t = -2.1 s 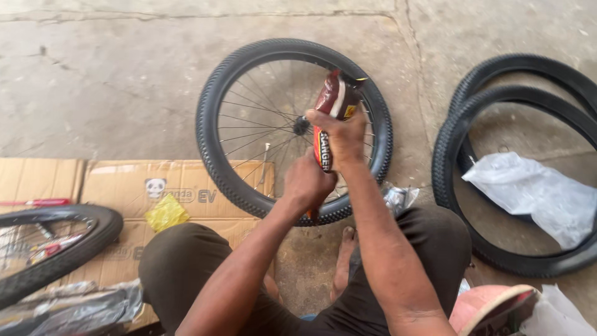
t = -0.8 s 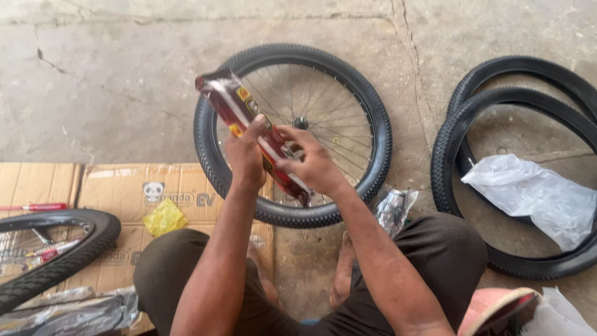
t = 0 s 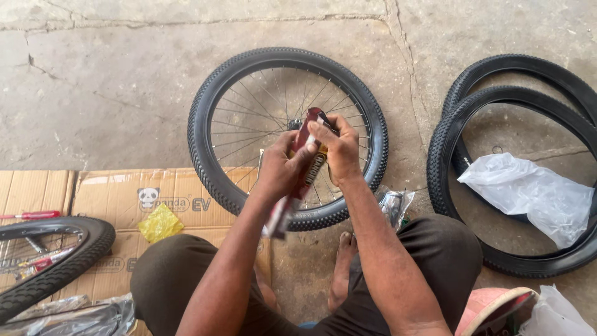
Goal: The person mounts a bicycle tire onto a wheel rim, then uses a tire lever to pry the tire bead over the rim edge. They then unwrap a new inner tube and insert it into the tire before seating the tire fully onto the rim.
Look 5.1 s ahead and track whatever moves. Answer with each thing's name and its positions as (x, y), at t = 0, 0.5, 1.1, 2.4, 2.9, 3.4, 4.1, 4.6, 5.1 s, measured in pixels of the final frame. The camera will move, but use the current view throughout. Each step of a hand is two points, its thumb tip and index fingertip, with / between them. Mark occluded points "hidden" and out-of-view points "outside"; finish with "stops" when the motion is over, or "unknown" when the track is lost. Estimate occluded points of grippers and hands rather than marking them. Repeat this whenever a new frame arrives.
dark red plastic inner tube wrapper: (298, 170) (307, 161) (302, 147) (289, 158) (293, 154) (304, 142) (297, 151) (284, 153) (261, 157)
left hand: (313, 148)/(304, 138) (311, 146)/(304, 132) (309, 156)/(298, 134) (285, 132)/(287, 127) (287, 133)/(285, 138) (298, 139)/(294, 132) (296, 136)/(297, 134) (275, 126)/(280, 124) (257, 106)/(261, 107)
right hand: (313, 126)/(316, 123) (320, 124)/(318, 123) (307, 125)/(307, 128) (291, 140)/(288, 126) (299, 142)/(286, 126) (311, 123)/(314, 124) (305, 138)/(309, 129) (288, 139)/(285, 123) (267, 123)/(270, 122)

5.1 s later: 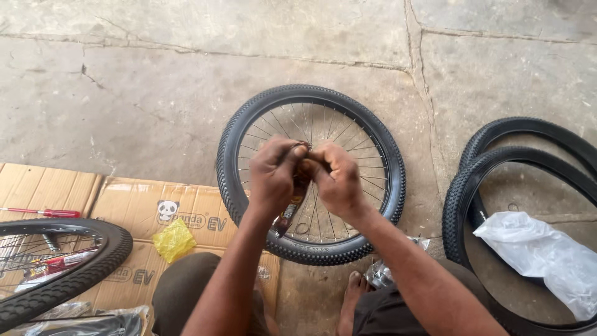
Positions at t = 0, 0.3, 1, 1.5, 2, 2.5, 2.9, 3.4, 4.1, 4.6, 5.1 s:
dark red plastic inner tube wrapper: (296, 191) (276, 161) (303, 177) (304, 190) (320, 182) (297, 162) (301, 167) (295, 203) (288, 200) (278, 188) (282, 183)
left hand: (299, 145)/(302, 145) (254, 110)/(263, 118) (308, 140)/(310, 152) (311, 151)/(315, 164) (310, 151)/(312, 155) (294, 137)/(296, 145) (304, 137)/(297, 150) (316, 162)/(309, 172) (250, 130)/(268, 138) (267, 123)/(274, 146) (279, 123)/(276, 151)
right hand: (305, 161)/(308, 160) (312, 162)/(318, 168) (317, 163)/(323, 158) (332, 171)/(327, 161) (341, 140)/(347, 138) (301, 155)/(300, 149) (307, 158)/(304, 159) (307, 175)/(307, 176) (317, 218)/(318, 228) (303, 179)/(306, 148) (283, 186)/(291, 169)

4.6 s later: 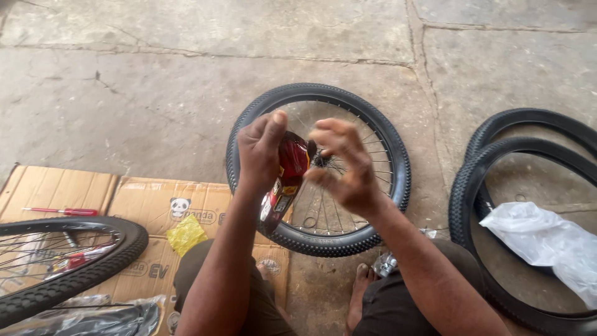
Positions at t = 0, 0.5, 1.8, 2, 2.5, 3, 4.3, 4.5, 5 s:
dark red plastic inner tube wrapper: (287, 177) (291, 174) (321, 171) (315, 173) (344, 203) (316, 190) (327, 176) (324, 171) (325, 157)
left hand: (276, 115)/(282, 138) (287, 116)/(284, 143) (335, 165)/(330, 165) (320, 168)/(321, 167) (327, 194)/(316, 182) (316, 178)/(310, 176) (325, 176)/(324, 177) (314, 178)/(320, 173) (318, 173)/(317, 174)
right hand: (311, 168)/(313, 138) (291, 177)/(299, 160) (327, 175)/(333, 170) (318, 195)/(323, 187) (338, 188)/(347, 185) (314, 187)/(331, 179) (323, 171)/(320, 164) (318, 164)/(320, 163) (326, 150)/(331, 153)

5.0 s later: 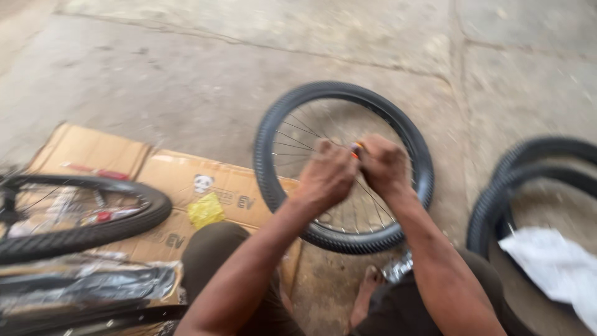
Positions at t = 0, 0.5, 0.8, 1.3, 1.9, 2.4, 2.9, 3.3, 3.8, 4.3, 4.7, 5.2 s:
dark red plastic inner tube wrapper: (356, 152) (353, 169) (351, 177) (353, 170) (352, 172) (347, 168) (355, 169) (361, 166) (342, 161) (331, 153) (340, 141) (341, 153)
left hand: (347, 166)/(346, 168) (349, 169)/(351, 166) (348, 166)/(353, 153) (338, 168)/(338, 162) (349, 165)/(349, 166) (318, 136)/(320, 134) (337, 133)/(338, 126) (349, 136)/(356, 136) (335, 126)/(339, 134) (303, 111)/(307, 118) (314, 118)/(323, 119) (321, 120)/(324, 121)
right hand: (358, 145)/(361, 150) (363, 150)/(360, 156) (366, 148)/(361, 148) (346, 177)/(344, 176) (356, 178)/(355, 169) (360, 155)/(364, 164) (398, 136)/(389, 144) (403, 132)/(395, 139) (364, 151)/(361, 162) (351, 139)/(350, 134) (346, 138)/(357, 126) (364, 126)/(343, 137)

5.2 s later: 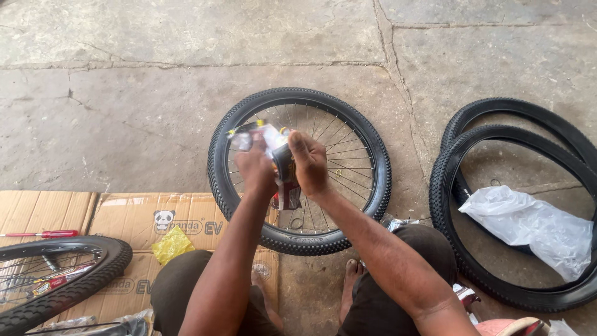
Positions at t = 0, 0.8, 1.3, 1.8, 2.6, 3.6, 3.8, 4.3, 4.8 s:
dark red plastic inner tube wrapper: (283, 166) (318, 148) (292, 189) (271, 188) (452, 140) (452, 135) stops
black rubber inner tube: (283, 161) (306, 147) (284, 141) (251, 141) (235, 149) (283, 154) (318, 177) (331, 197) (313, 165)
left hand: (262, 134)/(266, 134) (323, 174)/(303, 131) (295, 151)/(273, 126) (240, 126)/(242, 128) (204, 127)/(199, 124) (236, 133)/(233, 122) (270, 166)/(276, 148) (324, 209)/(329, 184) (319, 170)/(320, 176)
right hand: (301, 134)/(286, 147) (344, 125)/(335, 125) (302, 153)/(305, 166) (293, 160)/(298, 170) (373, 143)/(396, 109) (344, 175)/(331, 175) (346, 171)/(330, 173) (356, 179)/(340, 183) (339, 142)/(348, 113)

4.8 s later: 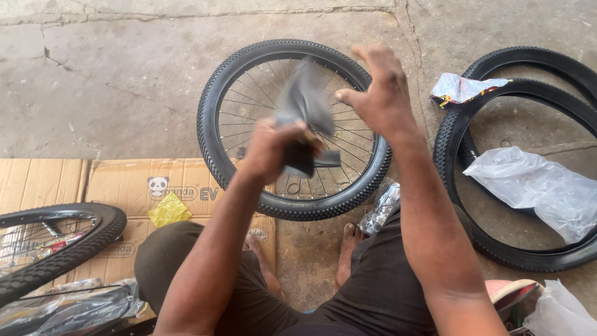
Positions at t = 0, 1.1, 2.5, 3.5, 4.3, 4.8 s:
black rubber inner tube: (304, 126) (282, 153) (283, 150) (281, 152) (282, 152) (268, 117)
left hand: (309, 131)/(312, 138) (296, 115)/(287, 132) (292, 101)/(282, 123) (292, 104)/(279, 125) (294, 101)/(282, 125) (303, 106)/(292, 114)
right hand: (333, 99)/(343, 63) (307, 151)/(304, 138) (306, 124)/(302, 125) (302, 127)/(299, 123) (306, 119)/(302, 123) (286, 141)/(301, 131)

